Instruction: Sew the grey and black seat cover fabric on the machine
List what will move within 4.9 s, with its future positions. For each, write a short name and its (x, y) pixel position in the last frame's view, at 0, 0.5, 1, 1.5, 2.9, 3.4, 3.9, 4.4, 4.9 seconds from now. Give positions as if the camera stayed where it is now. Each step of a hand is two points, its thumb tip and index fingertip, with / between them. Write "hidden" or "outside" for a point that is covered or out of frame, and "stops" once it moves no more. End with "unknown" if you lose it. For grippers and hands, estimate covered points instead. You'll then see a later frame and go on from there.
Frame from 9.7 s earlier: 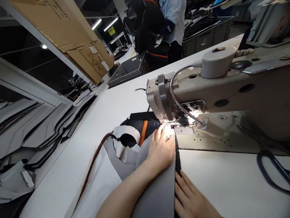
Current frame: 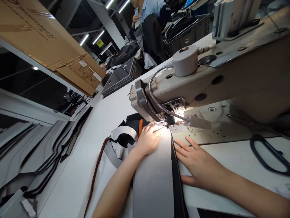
grey and black seat cover fabric: (134, 167) (135, 168) (137, 170) (138, 170) (138, 170) (138, 170) (139, 170) (138, 170) (135, 170)
white strip with black edge: (178, 173) (177, 172) (178, 176) (179, 176) (178, 176) (179, 176) (179, 175) (178, 174) (178, 167)
left hand: (159, 134)/(164, 127) (167, 138)/(167, 130) (167, 139)/(167, 130) (166, 139)/(166, 129) (166, 138)/(166, 129) (170, 140)/(166, 129) (171, 144)/(166, 131) (167, 140)/(166, 131) (167, 136)/(167, 131)
right hand: (174, 176)/(167, 152) (174, 174)/(169, 152) (180, 195)/(176, 167) (179, 198)/(177, 166) (177, 199)/(177, 166) (177, 196)/(177, 166) (178, 196)/(177, 165) (178, 196)/(176, 168) (184, 193)/(183, 186)

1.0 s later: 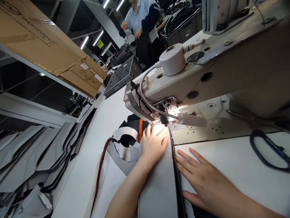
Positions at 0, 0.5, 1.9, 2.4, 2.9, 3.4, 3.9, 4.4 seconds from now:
white strip with black edge: (177, 173) (177, 173) (177, 173) (177, 173) (177, 172) (176, 171) (176, 164) (173, 160)
left hand: (165, 137)/(166, 129) (165, 137)/(165, 128) (165, 137)/(164, 128) (168, 138)/(164, 128) (170, 142)/(164, 129) (165, 138)/(165, 129) (165, 134)/(165, 130) (162, 151)/(165, 140)
right hand: (177, 191)/(174, 165) (176, 194)/(175, 164) (175, 195)/(175, 163) (175, 192)/(175, 164) (175, 192)/(174, 163) (175, 191)/(174, 165) (181, 189)/(181, 183) unknown

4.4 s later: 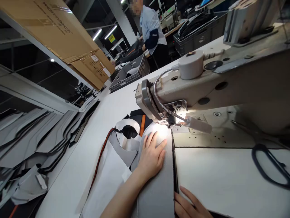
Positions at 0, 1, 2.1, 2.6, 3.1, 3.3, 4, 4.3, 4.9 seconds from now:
grey and black seat cover fabric: (135, 165) (132, 147) (132, 136) (132, 133) (133, 132) (131, 136) (132, 151) (133, 154) (120, 168)
white strip with black edge: (172, 161) (169, 154) hidden hidden hidden hidden hidden (180, 160) (173, 168)
left hand: (162, 150)/(166, 141) (169, 141)/(165, 141) (167, 142)/(164, 138) (169, 143)/(165, 139) (172, 144)/(165, 137) (176, 147)/(164, 137) (176, 150)/(166, 140) (172, 147)/(166, 140) (148, 146)/(145, 150)

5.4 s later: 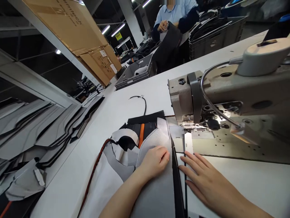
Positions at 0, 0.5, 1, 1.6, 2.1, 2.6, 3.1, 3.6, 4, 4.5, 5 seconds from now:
grey and black seat cover fabric: (135, 168) (138, 163) (150, 167) (153, 170) (153, 170) (154, 170) (153, 168) (154, 165) (153, 165) (152, 163) (154, 162)
white strip with black edge: (188, 173) (191, 172) (204, 183) (210, 182) (210, 182) (212, 184) (213, 181) (217, 178) (224, 177) (214, 177) (201, 175)
left hand: (167, 153)/(165, 160) (167, 138)/(171, 130) (185, 140)/(185, 140) (188, 138)/(189, 136) (189, 141)/(188, 136) (190, 142)/(190, 138) (189, 140)/(190, 136) (194, 142)/(191, 133) (205, 158)/(200, 148) (200, 156)/(194, 161) (200, 155)/(195, 159)
right hand: (187, 177)/(179, 168) (193, 181)/(182, 169) (212, 196)/(193, 175) (217, 192)/(198, 171) (215, 191)/(197, 171) (216, 191)/(200, 171) (219, 186)/(202, 168) (218, 182)/(207, 160) (226, 166)/(207, 157) (211, 182)/(200, 158) (198, 177)/(193, 158)

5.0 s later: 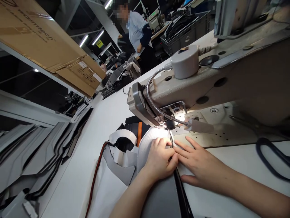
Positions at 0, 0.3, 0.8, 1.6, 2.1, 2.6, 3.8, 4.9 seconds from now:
white strip with black edge: (179, 173) (179, 175) (178, 174) (179, 173) (181, 179) (181, 179) hidden hidden
left hand: (175, 154)/(173, 159) (175, 154)/(174, 159) (162, 141)/(165, 130) (166, 142)/(167, 132) (165, 142)/(166, 131) (167, 141)/(166, 132) (169, 142)/(168, 134) (169, 140)/(169, 135)
right hand: (178, 176)/(172, 158) (177, 174)/(173, 158) (176, 172)/(173, 157) (183, 178)/(187, 179) (181, 194)/(178, 167) (181, 193)/(177, 169) (185, 180)/(174, 177) (188, 170)/(174, 168)

